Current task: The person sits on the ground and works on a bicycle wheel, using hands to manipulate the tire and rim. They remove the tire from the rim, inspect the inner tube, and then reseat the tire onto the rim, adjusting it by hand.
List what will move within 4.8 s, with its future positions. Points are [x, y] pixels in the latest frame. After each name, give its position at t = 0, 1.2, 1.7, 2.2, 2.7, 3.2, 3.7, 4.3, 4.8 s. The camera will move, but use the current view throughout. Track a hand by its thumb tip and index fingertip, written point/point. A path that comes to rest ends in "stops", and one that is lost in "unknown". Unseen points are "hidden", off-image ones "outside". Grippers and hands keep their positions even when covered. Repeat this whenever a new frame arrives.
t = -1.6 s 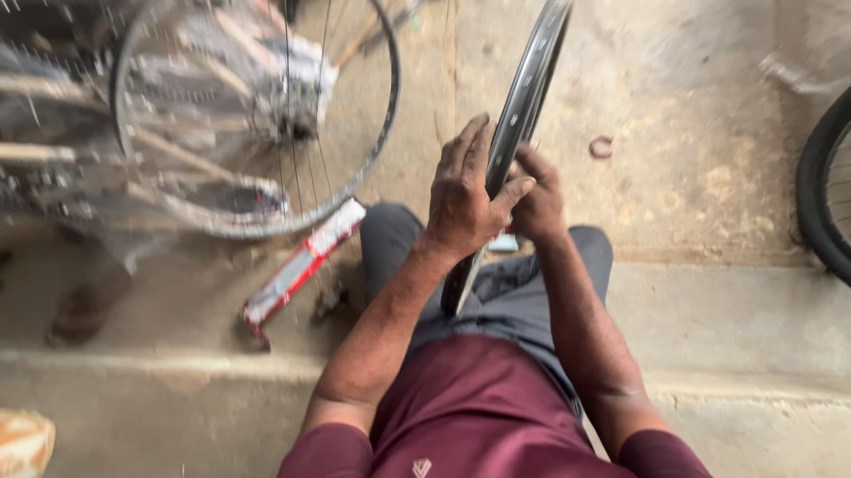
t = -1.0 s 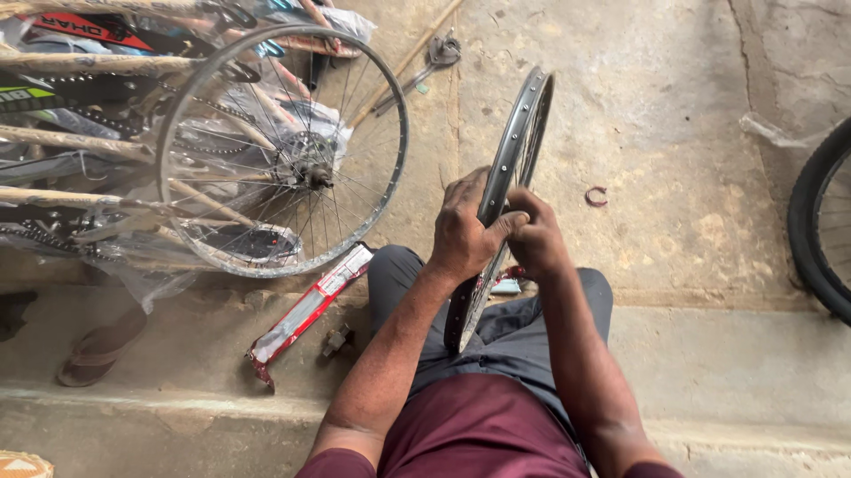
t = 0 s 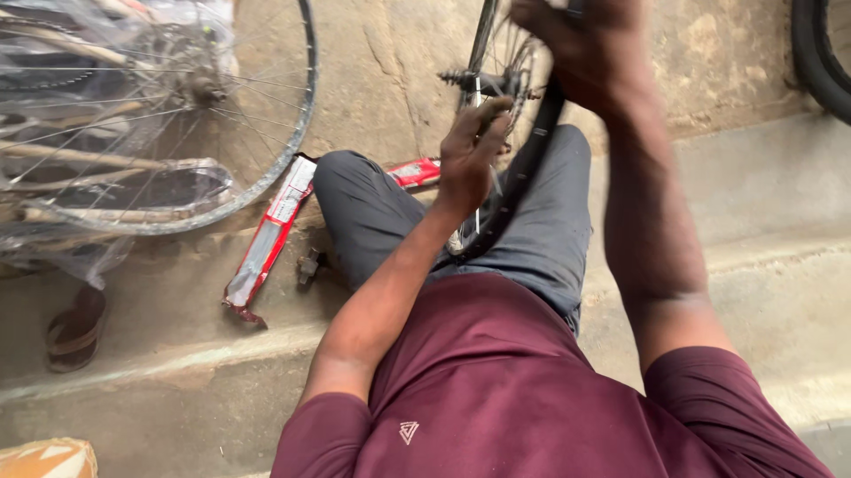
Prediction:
black-rimmed spoked bicycle wheel: [509, 90] [573, 95] [525, 106] [510, 98] [521, 97] [518, 97] [533, 103] [521, 81] [509, 71]
small silver ring spoke wrench: hidden hidden hidden hidden hidden [612, 28] outside hidden hidden
left hand: [499, 123]/[502, 101] [591, 151]/[590, 168] [543, 142]/[553, 162] [501, 129]/[506, 126] [537, 138]/[542, 114] [537, 129]/[528, 116] [552, 170]/[531, 101] [541, 148]/[517, 76] [532, 134]/[482, 56]
right hand: [520, 14]/outside [693, 90]/[698, 96] [651, 67]/[638, 81] [629, 33]/[632, 69] [631, 41]/[629, 51] [618, 44]/[628, 38] [632, 19]/[623, 15] [514, 86]/[515, 77] [510, 75]/[504, 63]

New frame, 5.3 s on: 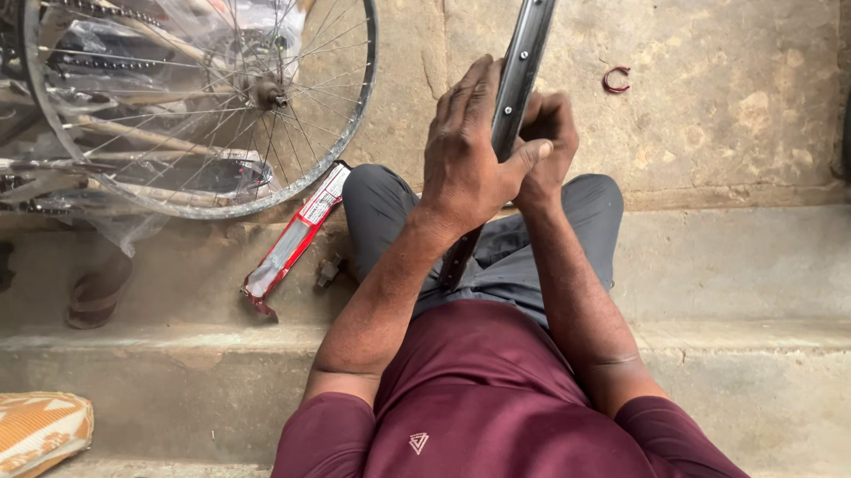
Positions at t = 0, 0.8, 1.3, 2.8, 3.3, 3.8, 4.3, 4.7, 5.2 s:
black-rimmed spoked bicycle wheel: [507, 117] [480, 133] [473, 144] [474, 130] [476, 131] [467, 132] [478, 136] [479, 149] [484, 133]
small silver ring spoke wrench: hidden hidden hidden hidden hidden hidden [514, 124] [500, 147] hidden
left hand: [541, 157]/[486, 73] [520, 185]/[466, 100] [511, 174]/[458, 117] [456, 159]/[446, 148] [460, 158]/[452, 169] [481, 170]/[443, 123] [485, 187]/[452, 132] [489, 202]/[452, 147] [526, 159]/[478, 91]
right hand: [503, 126]/[514, 121] [466, 150]/[477, 132] [470, 158]/[481, 109] [482, 123]/[468, 123] [479, 145]/[466, 127] [473, 136]/[460, 131] [499, 142]/[504, 131] [489, 148]/[491, 134] [492, 144]/[490, 132]

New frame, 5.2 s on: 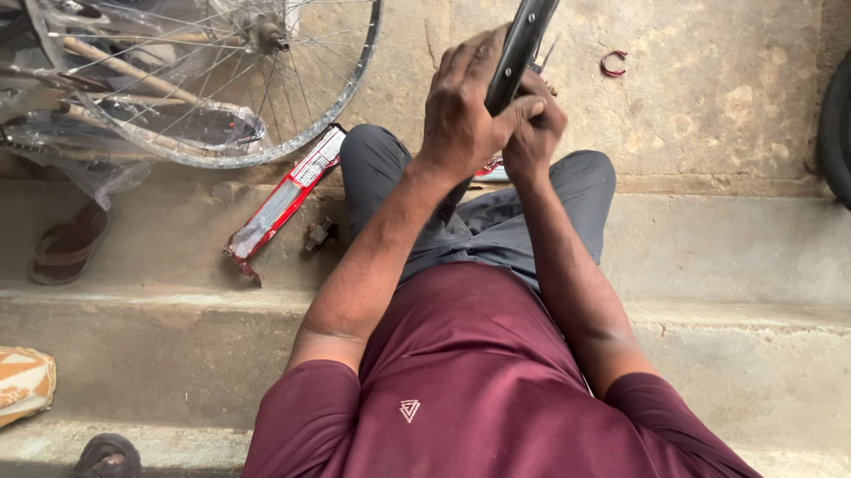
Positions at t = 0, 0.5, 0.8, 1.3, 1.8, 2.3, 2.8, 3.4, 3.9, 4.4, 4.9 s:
black-rimmed spoked bicycle wheel: [503, 80] [507, 73] [508, 69] [507, 70] [511, 74] [504, 71] [511, 79] [488, 105] [534, 75] [511, 46] [505, 49]
small silver ring spoke wrench: hidden hidden hidden [521, 78] hidden hidden hidden hidden hidden [339, 71] [376, 116]
left hand: [542, 107]/[505, 30] [539, 105]/[505, 28] [534, 111]/[501, 30] [537, 99]/[514, 24] [545, 111]/[513, 24] [549, 116]/[511, 22] [547, 116]/[514, 36] [514, 138]/[492, 76] [540, 97]/[530, 46] [515, 96]/[518, 82] [377, 123]/[377, 117]
right hand: [508, 95]/[507, 83] [507, 82]/[502, 77] [504, 72]/[496, 69] [519, 78]/[520, 62] [516, 77]/[515, 51] [509, 80]/[519, 73] [515, 93]/[523, 80] [513, 93]/[510, 85] [580, 116]/[579, 113] [539, 90]/[590, 18] [592, 69]/[597, 59]

